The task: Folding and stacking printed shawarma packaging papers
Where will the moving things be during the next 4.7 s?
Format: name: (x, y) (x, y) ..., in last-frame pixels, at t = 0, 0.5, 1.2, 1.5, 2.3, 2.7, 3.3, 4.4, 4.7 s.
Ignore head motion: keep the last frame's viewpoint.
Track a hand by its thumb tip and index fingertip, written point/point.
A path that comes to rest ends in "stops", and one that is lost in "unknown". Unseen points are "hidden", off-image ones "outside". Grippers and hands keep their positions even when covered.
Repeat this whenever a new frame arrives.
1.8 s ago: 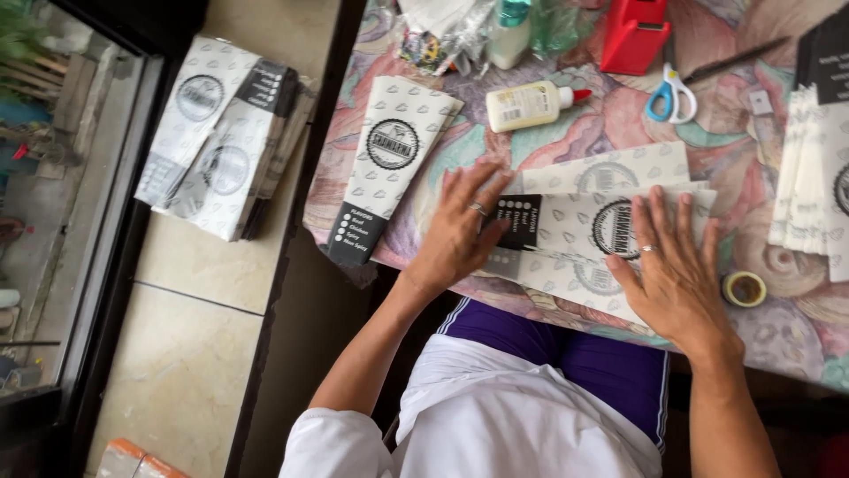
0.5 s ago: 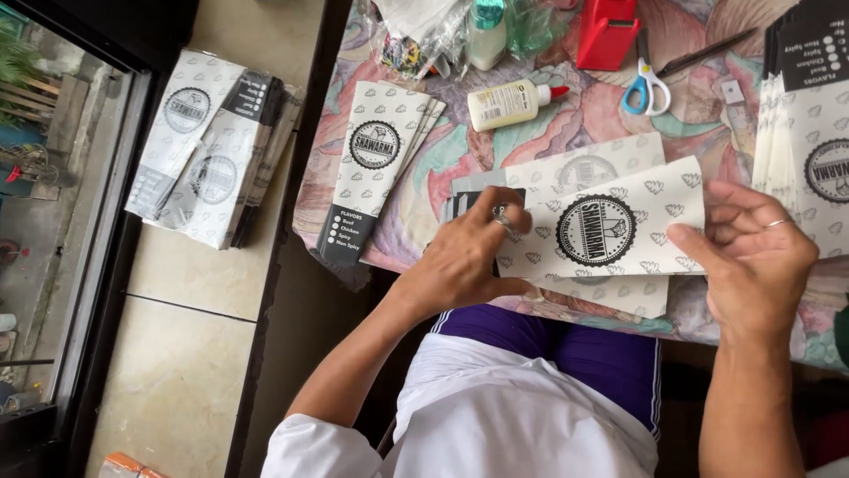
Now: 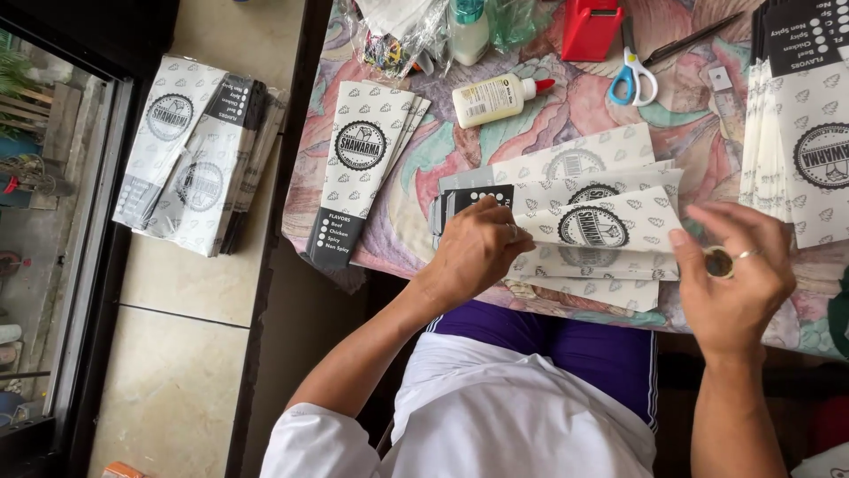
bunch of folded shawarma wrappers: (584, 228) (583, 246) (601, 240) (657, 398) (619, 323) (613, 301) (590, 289) (633, 332) (613, 310)
printed shawarma wrapper sheet: hidden hidden (601, 206) (575, 171) (567, 214) (568, 212) (568, 210) hidden hidden
left hand: (536, 244)/(526, 239) (540, 246)/(528, 238) (542, 231)/(528, 228) (508, 135)/(498, 140) (513, 216)/(514, 199) (512, 224)/(525, 174) (548, 277)/(547, 273) (547, 229)/(535, 212) (581, 323)/(567, 279)
right hand: (678, 221)/(695, 208) (561, 222)/(579, 226) (583, 235)/(595, 251) outside/(656, 439) (622, 317)/(622, 334) (613, 298)/(616, 303) (584, 284)/(591, 264) (644, 331)/(642, 346) (631, 279)/(617, 292)

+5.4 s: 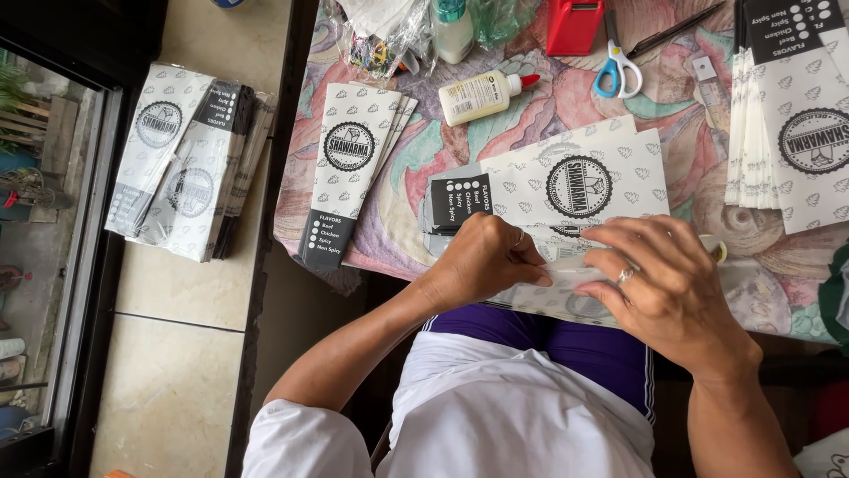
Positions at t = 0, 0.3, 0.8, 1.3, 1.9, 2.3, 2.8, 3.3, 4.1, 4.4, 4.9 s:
bunch of folded shawarma wrappers: (584, 285) (592, 287) (605, 409) (613, 295) (625, 339) (628, 312) (657, 339) (737, 243) (728, 229) stops
printed shawarma wrapper sheet: hidden (598, 240) (559, 185) (561, 185) (562, 180) (561, 183) (563, 184) (556, 195) (557, 211) (558, 210) (550, 206)
left hand: (547, 282)/(541, 270) (537, 225)/(523, 221) (493, 129)/(481, 137) (492, 194)/(500, 135) (499, 155)/(499, 152) (512, 239)/(506, 197) (512, 222)/(511, 164) (519, 243)/(520, 187) (504, 244)/(524, 169) (531, 244)/(527, 165) (518, 227)/(503, 173)
right hand: (578, 284)/(590, 258) (576, 317)/(586, 317) (609, 447)/(612, 450) (601, 288)/(576, 184) (635, 320)/(608, 213) (631, 309)/(629, 214) (689, 330)/(662, 231) (768, 236)/(783, 222) (585, 263)/(554, 160) (565, 254)/(564, 150) (535, 224)/(529, 174)

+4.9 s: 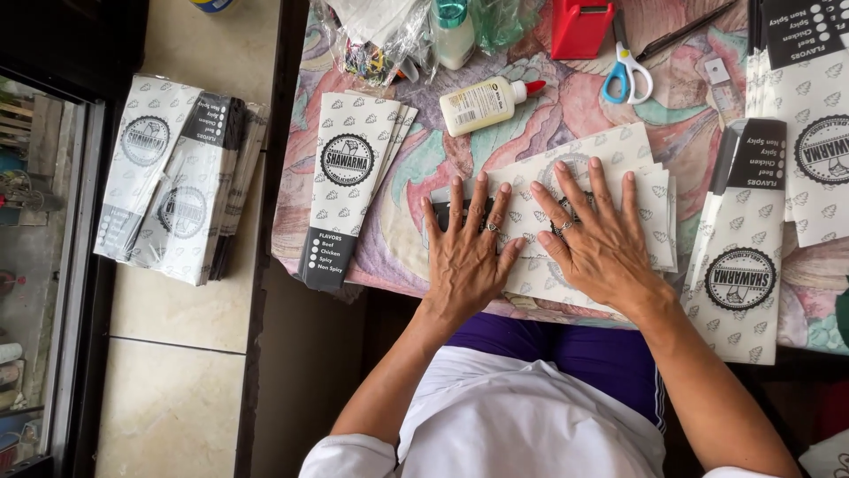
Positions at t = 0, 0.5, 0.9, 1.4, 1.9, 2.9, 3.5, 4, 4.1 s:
bunch of folded shawarma wrappers: (740, 246) (740, 246) (740, 246) (781, 278) (789, 300) (591, 269) (584, 269) (668, 335) (676, 354)
printed shawarma wrapper sheet: hidden hidden hidden hidden hidden hidden (599, 215) (584, 175) (569, 191)
left hand: (522, 240)/(506, 185) (529, 249)/(504, 185) (540, 255)/(512, 186) (560, 281)/(528, 185) (588, 261)/(575, 207) (560, 240)/(555, 240) (568, 244)/(554, 239) (527, 155)/(520, 160) (528, 165)/(520, 170)
right hand: (540, 238)/(533, 186) (568, 248)/(616, 163) (610, 235)/(678, 170) (705, 279)/(813, 253) (838, 333)/(844, 324) (663, 222)/(613, 216) (616, 261)/(611, 231) (676, 352)/(682, 367) (698, 368)/(699, 387)

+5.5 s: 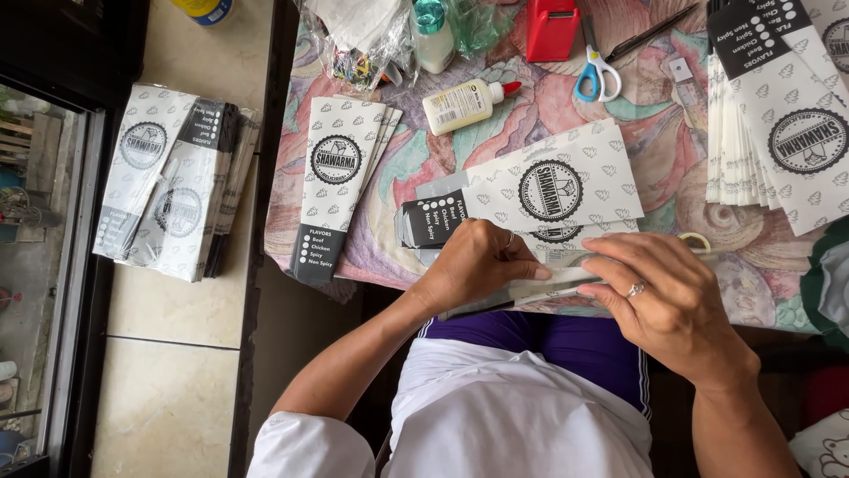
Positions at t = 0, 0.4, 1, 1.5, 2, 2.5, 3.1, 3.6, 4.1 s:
bunch of folded shawarma wrappers: (570, 281) (571, 284) (639, 410) (589, 324) (567, 276) (595, 298) (623, 350) (584, 310) (571, 290)
printed shawarma wrapper sheet: hidden hidden (539, 170) (532, 188) (533, 185) (533, 185) hidden hidden hidden
printed shawarma wrapper sheet: hidden hidden hidden hidden hidden (568, 237) (534, 186) (519, 187) (519, 187)
left hand: (548, 275)/(527, 273) (550, 278)/(528, 280) (477, 143)/(469, 149) (522, 231)/(509, 221) (538, 288)/(535, 281) (522, 222)/(522, 228) (480, 186)/(481, 181) (562, 325)/(541, 290) (554, 295)/(548, 292)
right hand: (578, 282)/(586, 264) (590, 280)/(602, 288) outside/(643, 439) (625, 321)/(627, 320) (593, 281)/(592, 275) (606, 307)/(620, 310) (641, 367)/(642, 371) (616, 288)/(610, 313) (579, 306)/(588, 281)

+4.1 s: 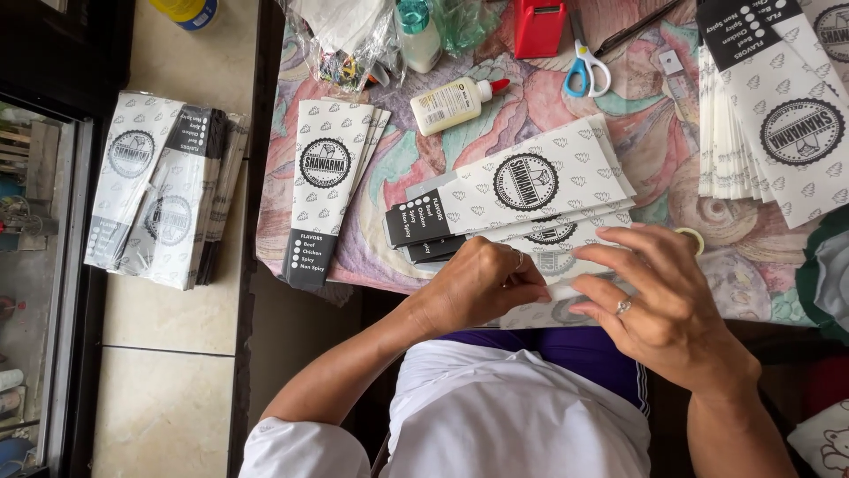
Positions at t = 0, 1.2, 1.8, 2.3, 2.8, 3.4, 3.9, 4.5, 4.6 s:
bunch of folded shawarma wrappers: (564, 289) (607, 300) (521, 205) (525, 210) (529, 215) (525, 216) (527, 212) (538, 210) (539, 211)
left hand: (547, 294)/(541, 292) (482, 220)/(490, 219) (459, 234)/(441, 167) (476, 251)/(478, 163) (485, 257)/(494, 171) (506, 237)/(493, 174) (502, 235)/(493, 183) stops
right hand: (572, 306)/(579, 281) (708, 326)/(664, 293) (548, 273)/(510, 179) (567, 256)/(499, 163) (574, 267)/(514, 173) (547, 221)/(532, 167) (542, 238)/(537, 198) (508, 288)/(509, 249) (527, 287)/(536, 247)

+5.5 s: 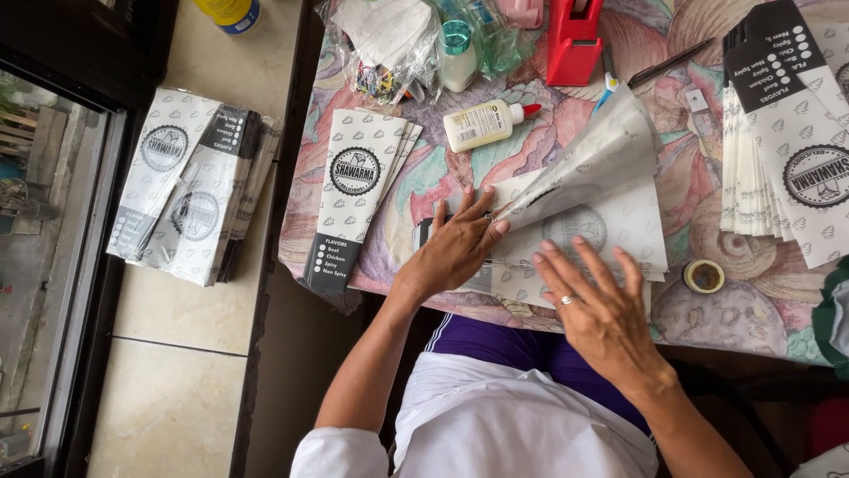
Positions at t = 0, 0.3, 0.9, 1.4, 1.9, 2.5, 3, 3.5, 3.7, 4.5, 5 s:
bunch of folded shawarma wrappers: (564, 199) (561, 205) (550, 222) (551, 229) (552, 241) (546, 243) (546, 243) (546, 243) (546, 243) hidden hidden
bunch of folded shawarma wrappers: (348, 197) (348, 197) (348, 197) (348, 197) (348, 197) (348, 197) (348, 197) (345, 195) (346, 197) (547, 231) (557, 230)
left hand: (510, 224)/(512, 211) (522, 218)/(510, 203) (531, 285)/(525, 213) (505, 287)/(521, 195) (496, 274)/(523, 190) (526, 260)/(521, 195) (516, 255)/(515, 207) (375, 226)/(343, 202) (365, 230)/(340, 211) (509, 285)/(498, 236) (515, 236)/(498, 236)
right hand: (547, 295)/(538, 259) (531, 297)/(529, 256) (625, 300)/(654, 260) (583, 297)/(539, 181) (587, 285)/(537, 200) (546, 278)/(545, 189) (556, 264)/(569, 203) (563, 266)/(583, 197) (565, 267)/(584, 196) (629, 234)/(657, 193) (648, 234)/(664, 212)

